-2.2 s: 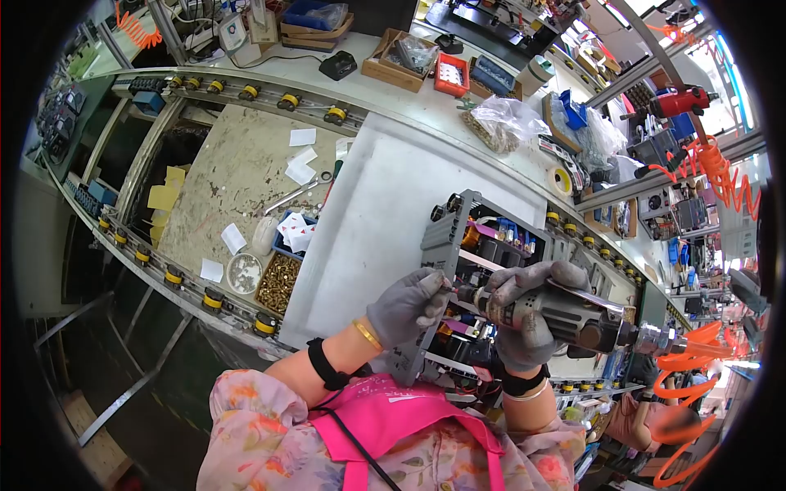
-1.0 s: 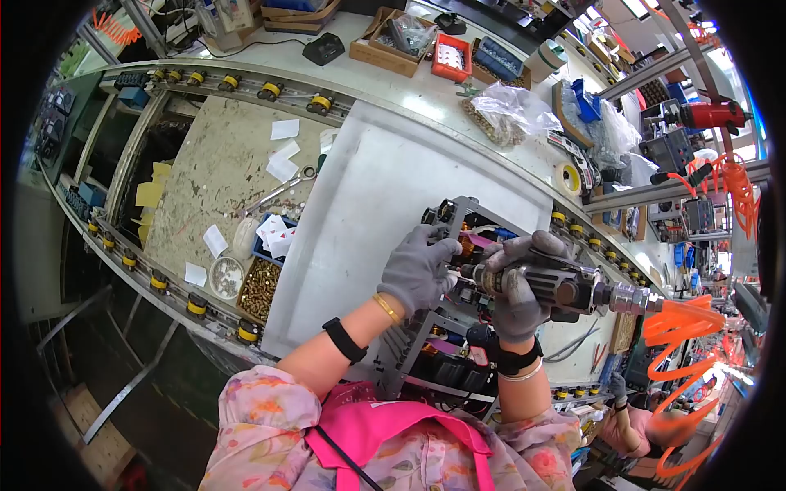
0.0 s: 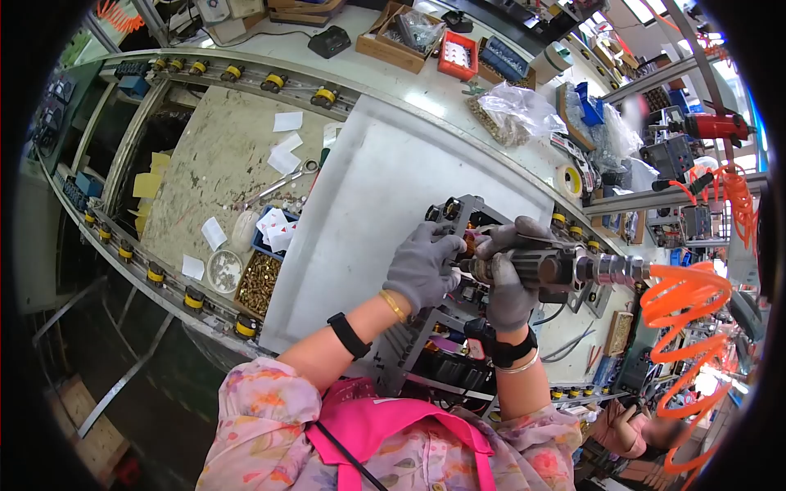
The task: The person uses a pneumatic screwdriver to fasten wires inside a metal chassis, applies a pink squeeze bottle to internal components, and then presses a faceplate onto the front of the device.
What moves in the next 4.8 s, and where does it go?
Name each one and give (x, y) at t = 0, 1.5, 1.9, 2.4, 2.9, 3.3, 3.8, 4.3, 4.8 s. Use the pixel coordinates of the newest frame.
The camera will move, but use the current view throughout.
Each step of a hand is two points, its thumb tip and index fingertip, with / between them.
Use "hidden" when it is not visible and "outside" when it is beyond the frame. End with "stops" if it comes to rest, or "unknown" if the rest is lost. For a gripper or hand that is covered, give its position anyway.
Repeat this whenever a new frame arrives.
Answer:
pneumatic screwdriver: (543, 269) (539, 437) stops
black power cables: (566, 344) (566, 344) (566, 344) (546, 376) (535, 370) (532, 367) (528, 360) (511, 457) (433, 452)
left hand: (455, 273)/(460, 244) (419, 361)/(438, 334) (491, 397)/(516, 382) (461, 431)/(476, 417) (390, 429)/(387, 415) (401, 414)/(401, 397) (403, 409)/(401, 384) (432, 381)/(452, 359) (423, 367)/(452, 352)
right hand: (500, 258)/(523, 221) (531, 436)/(543, 439) (526, 454)/(530, 450) (531, 360)/(538, 351) (532, 355)/(540, 364) (532, 357)/(532, 360) (539, 357)/(539, 355) outside/(471, 489) (385, 486)/(382, 480)

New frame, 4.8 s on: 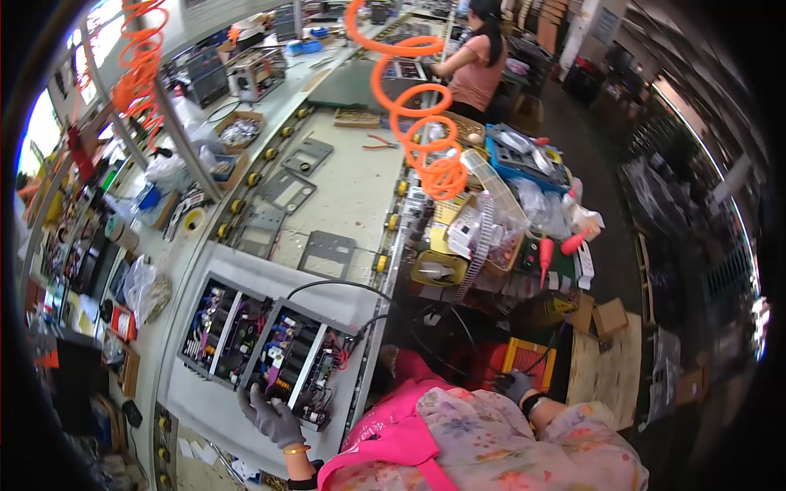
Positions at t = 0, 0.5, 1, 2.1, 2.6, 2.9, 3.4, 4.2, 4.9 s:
pink squeeze bottle: (545, 255) (545, 255) (550, 244) (341, 190) (190, 221) (178, 291) (174, 327) (221, 256) (255, 274)
black power cables: (448, 338) (362, 288) stops
left hand: (272, 404)/(253, 385) (271, 403)/(256, 384) (271, 401)/(257, 386) (253, 418)/(234, 412) (261, 425)/(248, 421) (253, 396)/(233, 401) (250, 391)/(229, 396) (252, 391)/(232, 396) (254, 390)/(235, 394)
right hand: (513, 367)/(505, 372) (547, 280)/(547, 283) (540, 247)/(548, 234) (348, 153)/(304, 117) (177, 206)/(177, 207) (167, 286)/(165, 268) (169, 333)/(159, 316) (215, 249)/(214, 234) (252, 270)/(247, 253)

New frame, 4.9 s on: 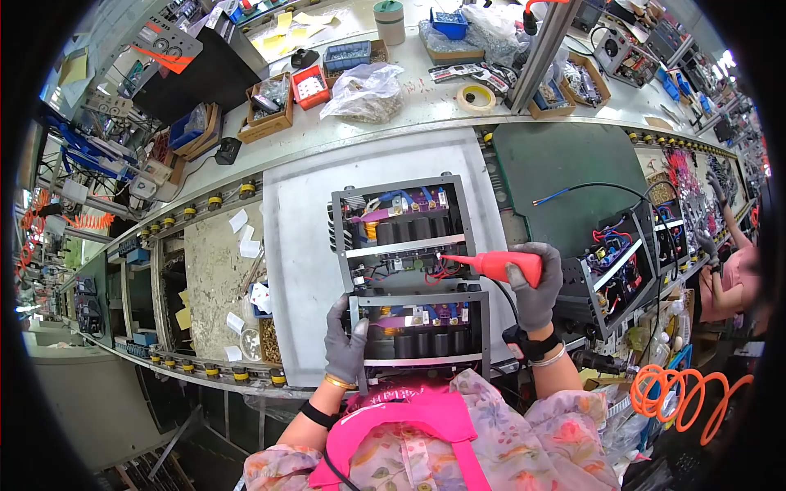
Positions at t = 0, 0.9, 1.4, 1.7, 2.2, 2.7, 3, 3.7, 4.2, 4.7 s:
grey metal chassis with circuit boards: (403, 236) (403, 236) (403, 236) (403, 236) (403, 236) (405, 232) (406, 231) (410, 206) stops
pink squeeze bottle: (504, 266) (493, 279) (410, 283) (405, 297) (404, 278) (370, 285) (373, 294) (436, 227) (394, 222) (391, 226)
left hand: (366, 323)/(343, 299) (329, 274)/(314, 260) (339, 280)/(336, 272) unknown
right hand: (510, 266)/(526, 249) (497, 282)/(518, 260) (411, 294)/(406, 270) (411, 309)/(397, 288) (399, 285)/(407, 258) (374, 289)/(374, 266) (372, 304)/(371, 278) (431, 249)/(463, 217) (390, 239)/(397, 210) (387, 241)/(393, 213)

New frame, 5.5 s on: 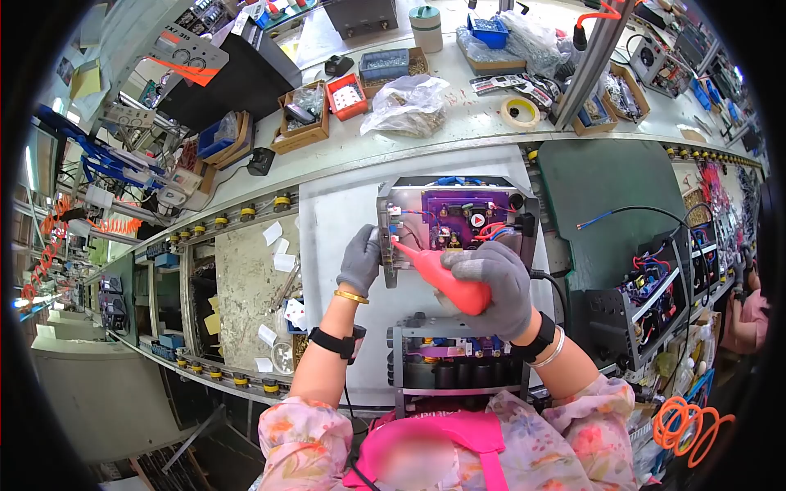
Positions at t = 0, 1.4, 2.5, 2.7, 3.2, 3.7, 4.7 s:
grey metal chassis with circuit boards: (457, 223) (450, 208) stops
grey metal chassis with circuit boards: (457, 365) (457, 365) (461, 362) (461, 360) (465, 354) (467, 349) (469, 349)
pink squeeze bottle: (450, 279) (445, 277) (432, 399) (448, 412) (564, 423) (563, 418) (504, 428)
left hand: (376, 230)/(382, 238) (389, 385)/(391, 375) (405, 417)/(398, 382) (409, 420)/(401, 385) (403, 406)/(401, 375) stops
right hand: (444, 290)/(460, 268) (447, 285)/(436, 270) (435, 407)/(432, 400) (452, 419)/(458, 412) (563, 427)/(588, 420) (560, 421)/(585, 414) (501, 429)/(520, 423)

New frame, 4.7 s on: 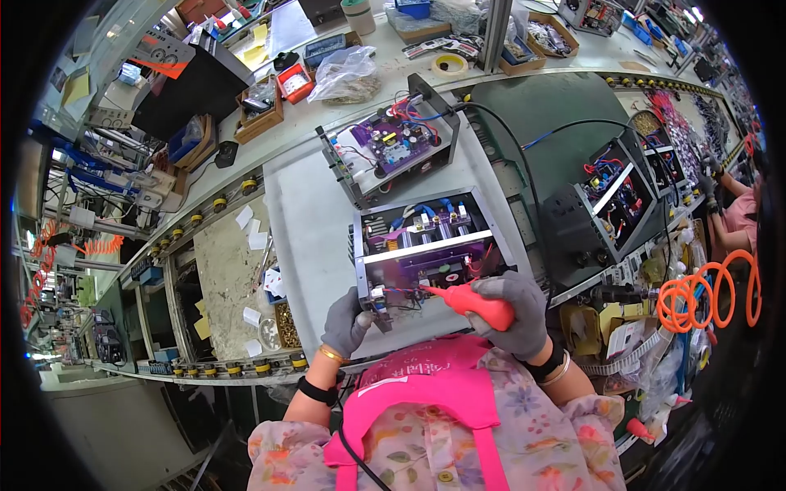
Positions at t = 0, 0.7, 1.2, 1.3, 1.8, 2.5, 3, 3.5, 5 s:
grey metal chassis with circuit boards: (430, 254) (426, 254) (421, 249) (421, 248) (423, 251) (433, 244) (431, 242) (431, 245) (412, 227)
pink squeeze bottle: (476, 304) (472, 307) (426, 291) (424, 291) (422, 311) (431, 309) (434, 311) (448, 322) (582, 309)
left hand: (373, 314)/(370, 294) (372, 314)/(372, 297) (377, 319)/(370, 291) (377, 319)/(369, 294) (371, 308)/(367, 287) (360, 281)/(369, 268) (358, 282)/(366, 268) (359, 282)/(367, 270) (346, 217)/(328, 219)
right hand: (475, 312)/(489, 291) (473, 315)/(481, 290) (423, 300)/(428, 270) (421, 299)/(425, 271) (431, 326)/(424, 309) (436, 325)/(437, 311) (436, 328)/(436, 313) (451, 339)/(456, 321) (591, 326)/(609, 301)

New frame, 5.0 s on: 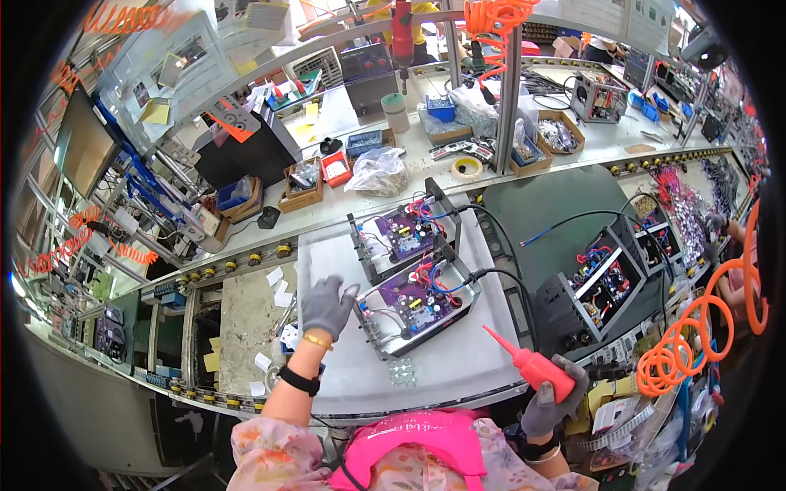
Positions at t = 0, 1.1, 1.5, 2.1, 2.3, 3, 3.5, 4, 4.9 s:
grey metal chassis with circuit boards: (404, 230) (404, 230) (404, 230) (404, 230) (404, 230) (404, 230) (404, 230) (404, 230) (375, 272)
pink squeeze bottle: (540, 371) (521, 377) (433, 377) (423, 376) (484, 393) (608, 476) hidden hidden hidden
left hand: (360, 287)/(346, 287) (370, 308)/(380, 303) (355, 402)/(360, 407) (358, 406)/(364, 410) (369, 403)/(373, 405) (435, 393)/(434, 397) (326, 310)/(335, 314) (337, 253)/(344, 263) (325, 307)/(353, 301)
right hand: (547, 385)/(568, 365) (514, 392)/(546, 370) (433, 384)/(441, 371) (424, 382)/(430, 369) (479, 399)/(502, 384) (622, 468)/(623, 474) (619, 465)/(631, 468) (622, 443)/(627, 442) (399, 342)/(401, 334)

